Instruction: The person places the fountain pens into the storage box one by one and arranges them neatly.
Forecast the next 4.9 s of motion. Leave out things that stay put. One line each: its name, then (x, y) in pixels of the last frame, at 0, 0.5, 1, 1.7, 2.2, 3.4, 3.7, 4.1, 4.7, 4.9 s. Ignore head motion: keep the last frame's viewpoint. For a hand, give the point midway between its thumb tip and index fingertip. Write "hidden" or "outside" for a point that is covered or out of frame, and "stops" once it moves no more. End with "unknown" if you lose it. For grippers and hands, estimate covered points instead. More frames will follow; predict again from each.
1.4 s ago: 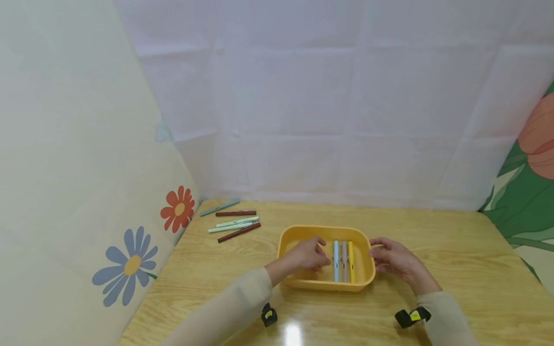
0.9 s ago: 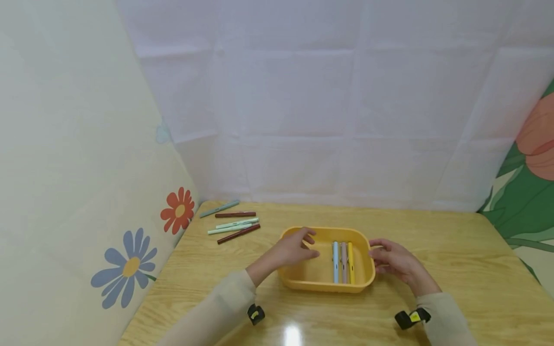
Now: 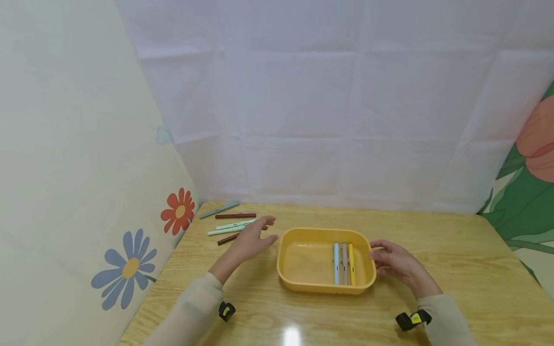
dark red fountain pen: (235, 236) (235, 236) (235, 236) (235, 236) (240, 234) (244, 240) (244, 238) (249, 240) (256, 239) (259, 240)
left hand: (259, 226) (245, 225) (235, 225) (227, 231) (224, 233) (225, 240) (227, 239) (233, 239) (241, 238) (244, 238)

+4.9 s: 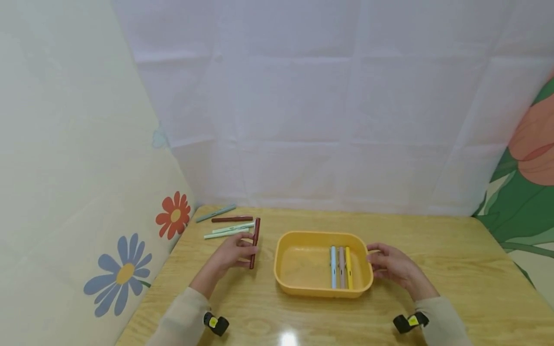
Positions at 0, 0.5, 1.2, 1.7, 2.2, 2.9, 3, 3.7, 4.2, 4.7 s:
dark red fountain pen: (255, 243) (261, 244) (270, 243) (278, 243) (287, 243) (298, 246) (302, 247) (311, 252) (316, 256) (320, 260)
left hand: (240, 242) (245, 243) (255, 242) (262, 242) (271, 242) (283, 244) (286, 246) (295, 251) (300, 256) (304, 259)

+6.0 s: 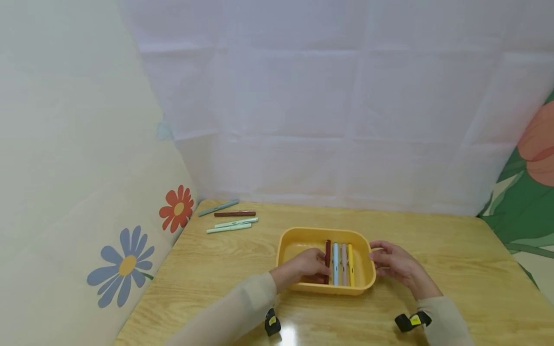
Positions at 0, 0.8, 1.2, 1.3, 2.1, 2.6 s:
left hand: (312, 266) (310, 266) (305, 257) (303, 255) (257, 217) (238, 220)

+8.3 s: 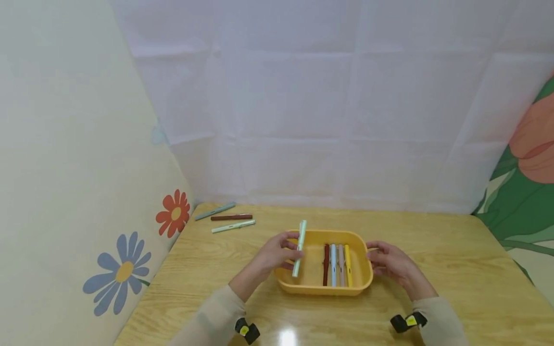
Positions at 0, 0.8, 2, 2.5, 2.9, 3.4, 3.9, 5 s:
mint green fountain pen: (299, 249) (307, 253) (314, 260) (316, 263) stops
left hand: (285, 244) (291, 248) (299, 257) (301, 262) (303, 263) (302, 264) (298, 257) (262, 223)

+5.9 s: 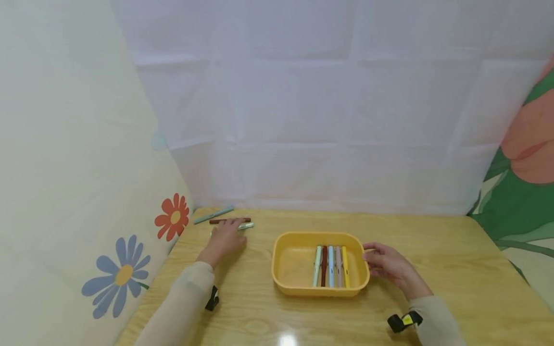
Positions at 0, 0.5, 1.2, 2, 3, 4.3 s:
mint green fountain pen: (232, 229) (231, 228) (233, 232) (241, 232) (257, 233) (286, 244)
left hand: (229, 226) (224, 225) (222, 229) (227, 224) (240, 225) (270, 237)

